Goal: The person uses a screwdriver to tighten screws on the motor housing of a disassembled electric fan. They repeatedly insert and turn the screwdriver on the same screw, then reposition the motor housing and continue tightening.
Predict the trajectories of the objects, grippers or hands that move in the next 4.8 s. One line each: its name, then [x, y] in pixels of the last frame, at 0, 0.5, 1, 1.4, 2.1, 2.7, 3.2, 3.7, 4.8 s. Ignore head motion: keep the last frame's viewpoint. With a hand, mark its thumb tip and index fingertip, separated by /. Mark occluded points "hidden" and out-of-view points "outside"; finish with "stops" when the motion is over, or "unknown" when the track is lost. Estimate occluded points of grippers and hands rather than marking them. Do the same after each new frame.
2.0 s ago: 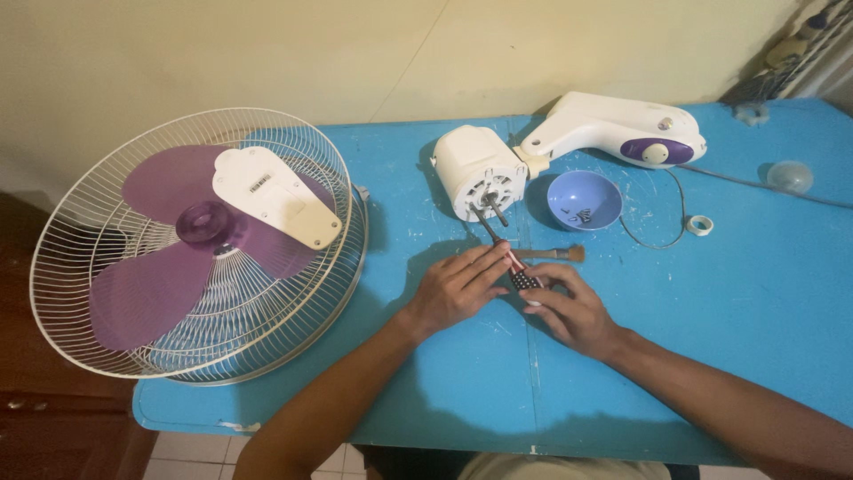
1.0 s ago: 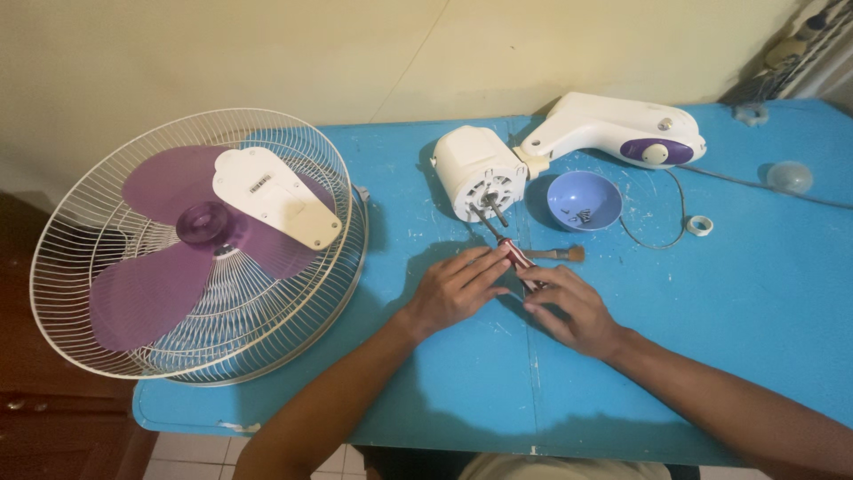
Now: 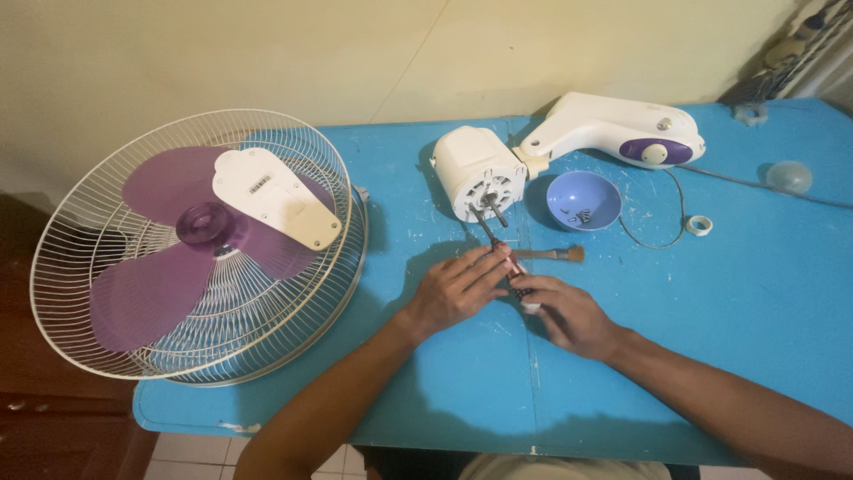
screwdriver with stars-and-stripes handle: [512, 264] [512, 263] [506, 268] [498, 264] [501, 270] [505, 270] [502, 270] [500, 266] [510, 284]
left hand: [506, 294]/[509, 263] [505, 293]/[511, 262] [499, 289]/[510, 263] [491, 283]/[515, 266] [501, 273]/[505, 261] [495, 273]/[501, 262] [491, 267]/[511, 246] [493, 261]/[497, 249] [500, 281]/[517, 265]
right hand: [533, 313]/[526, 298] [523, 316]/[530, 296] [524, 320]/[515, 308] [520, 322]/[515, 309] [523, 325]/[503, 308] [512, 323]/[502, 305] [531, 310]/[510, 295] [516, 318]/[513, 302] [518, 311]/[523, 297]

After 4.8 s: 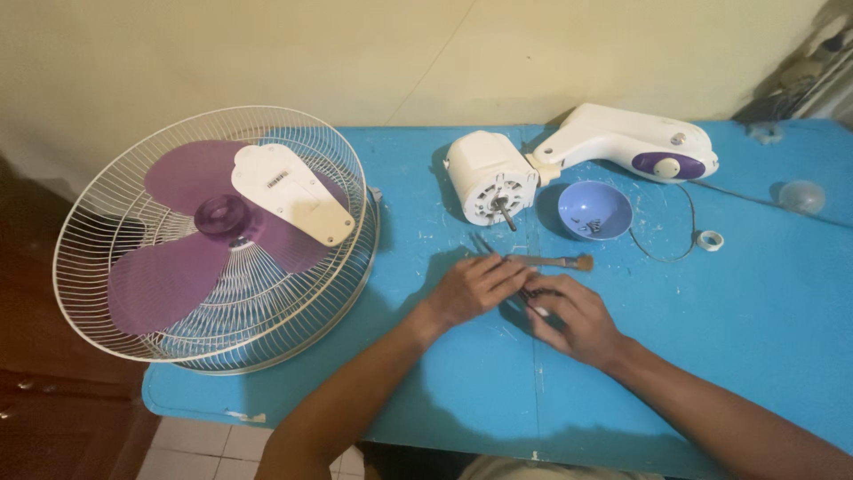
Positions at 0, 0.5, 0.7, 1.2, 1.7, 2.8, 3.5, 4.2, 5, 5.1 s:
screwdriver with stars-and-stripes handle: [521, 287] [504, 272] [503, 271] [503, 272] [504, 272] [505, 271] [501, 279] stops
white fan motor housing with stand: [492, 176] [492, 176] [492, 176] [492, 176] [492, 176] [492, 176] [492, 172] [484, 155] [479, 118] [479, 120]
left hand: [511, 283]/[529, 268] [497, 248]/[487, 233] [474, 231]/[477, 219] [470, 216]/[479, 200] [476, 215]/[479, 201] [471, 218]/[476, 202] [482, 209]/[474, 189] [462, 168]/[455, 154] [454, 125]/[451, 119] [453, 123]/[451, 121]
right hand: [528, 313]/[534, 300] [532, 301]/[537, 286] [533, 301]/[537, 288] [530, 298]/[535, 286] [532, 298]/[535, 288] [532, 295]/[536, 284] [551, 190]/[535, 144] [532, 169]/[518, 136] [524, 143]/[518, 114] [525, 143]/[520, 113]

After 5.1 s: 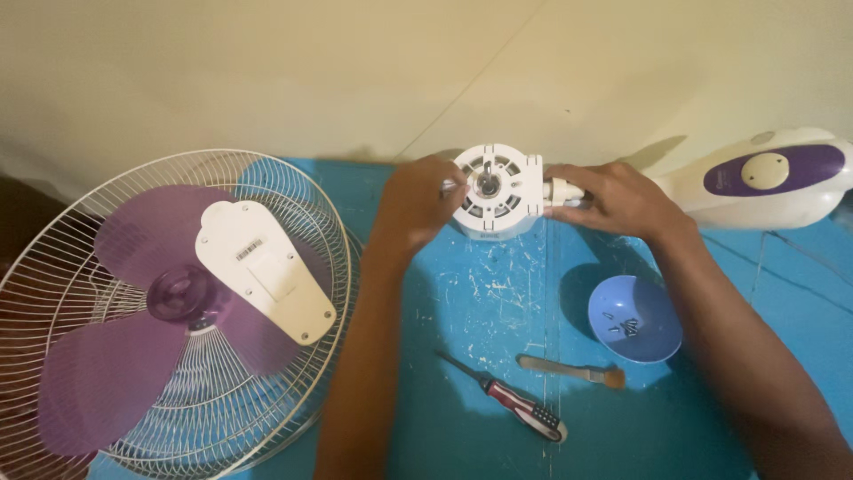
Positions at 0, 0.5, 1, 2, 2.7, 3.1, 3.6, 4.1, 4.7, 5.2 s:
screwdriver with stars-and-stripes handle: [510, 399] [510, 399] [510, 399] [510, 399] [510, 399] [510, 399] [510, 399] [510, 399] [524, 407] [441, 234]
white fan motor housing with stand: [496, 191] [501, 186] [499, 187] [498, 193] [508, 234] [510, 234] [506, 227] [501, 217] [497, 210] [500, 203]
left hand: [463, 188]/[461, 185] [464, 174]/[458, 173] [469, 170]/[451, 158] [442, 164]/[440, 174] [464, 238]/[455, 228] [480, 246]/[467, 237] [480, 230]/[462, 225] [474, 221]/[452, 219] [511, 432]/[532, 404] [470, 237]/[435, 195]
right hand: [551, 216]/[547, 174] [550, 210]/[547, 169] [548, 213]/[546, 172] [559, 218]/[554, 178] [567, 243]/[566, 211] [568, 242]/[568, 212] [566, 239]/[559, 207] [570, 235]/[559, 198] [566, 227]/[553, 191] [568, 224]/[559, 188]

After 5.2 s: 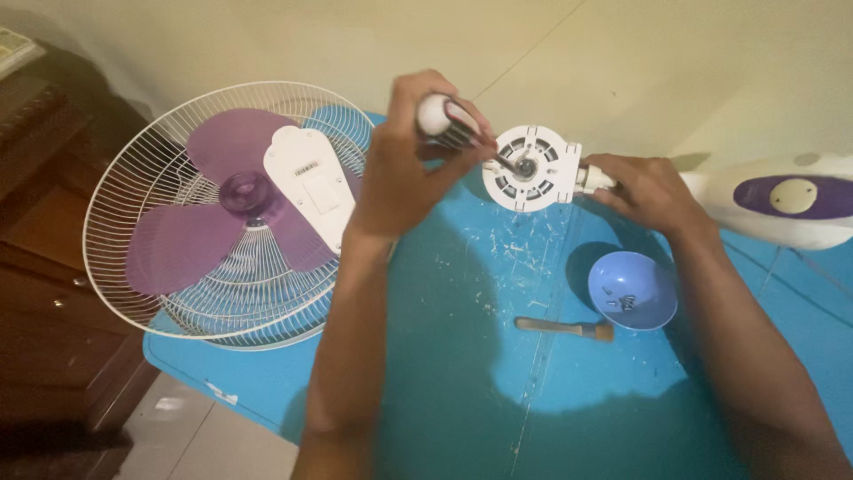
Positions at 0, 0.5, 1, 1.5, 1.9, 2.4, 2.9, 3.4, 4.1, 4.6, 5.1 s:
screwdriver with stars-and-stripes handle: [462, 131] [459, 133] [459, 133] [459, 134] [458, 134] [467, 135] [478, 142] [469, 121] [487, 119] [474, 132] [474, 125]
left hand: [488, 150]/[464, 106] [482, 137]/[449, 105] [481, 135]/[447, 104] [479, 135]/[445, 104] [480, 135]/[444, 104] [486, 139]/[459, 110] [499, 150]/[479, 123] [478, 118]/[462, 83] [497, 128]/[483, 88] [509, 126]/[478, 106] [500, 121]/[476, 113]

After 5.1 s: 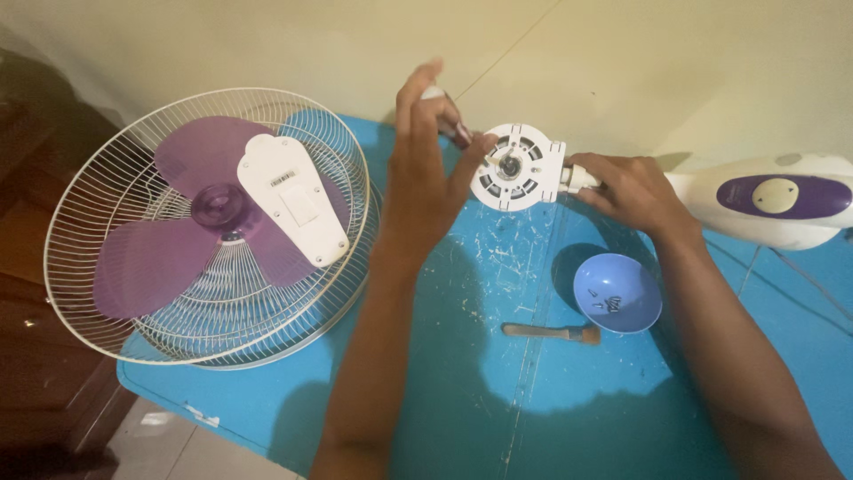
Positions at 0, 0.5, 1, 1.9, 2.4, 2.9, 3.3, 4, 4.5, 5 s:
screwdriver with stars-and-stripes handle: [456, 128] [457, 126] [455, 142] [464, 131] [450, 141] [463, 127] [458, 139] [459, 136] [454, 133] [470, 143]
left hand: [483, 123]/[458, 115] [463, 119]/[447, 82] [485, 135]/[454, 120] [486, 133]/[456, 92] [478, 129]/[441, 117] [470, 131]/[463, 100] [481, 139]/[460, 113] [476, 141]/[457, 105] [473, 124]/[441, 104] [474, 154]/[475, 119]

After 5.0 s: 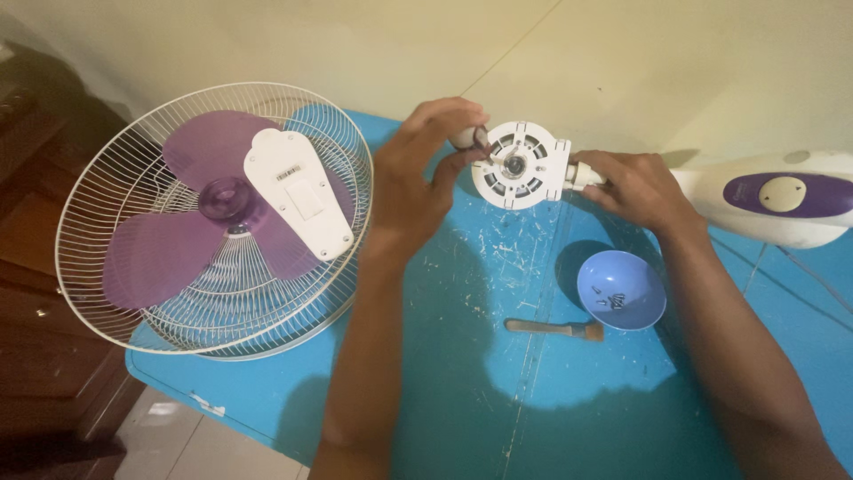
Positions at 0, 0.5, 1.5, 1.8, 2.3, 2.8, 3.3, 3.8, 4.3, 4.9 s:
screwdriver with stars-and-stripes handle: [475, 139] [471, 180] [476, 250] [473, 241] [469, 258] [479, 265] [480, 266] [479, 265] [474, 271] [469, 263]
white fan motor housing with stand: [520, 164] [515, 177] [522, 179] [508, 188] stops
left hand: [479, 149]/[480, 114] [485, 195]/[481, 164] [466, 283]/[479, 263] [463, 271]/[474, 255] [469, 284]/[469, 275] [483, 328]/[483, 299] [482, 328]/[486, 303] [481, 324]/[481, 296] [483, 315]/[462, 278] [461, 312]/[467, 285]
right hand: [578, 193]/[574, 157] [574, 210]/[566, 178] [582, 226]/[567, 191] [552, 216]/[559, 199] [493, 259]/[476, 260] [493, 242]/[478, 239] [491, 245]/[478, 238] [494, 244]/[478, 237] [489, 246]/[480, 241] [477, 257]/[473, 246]

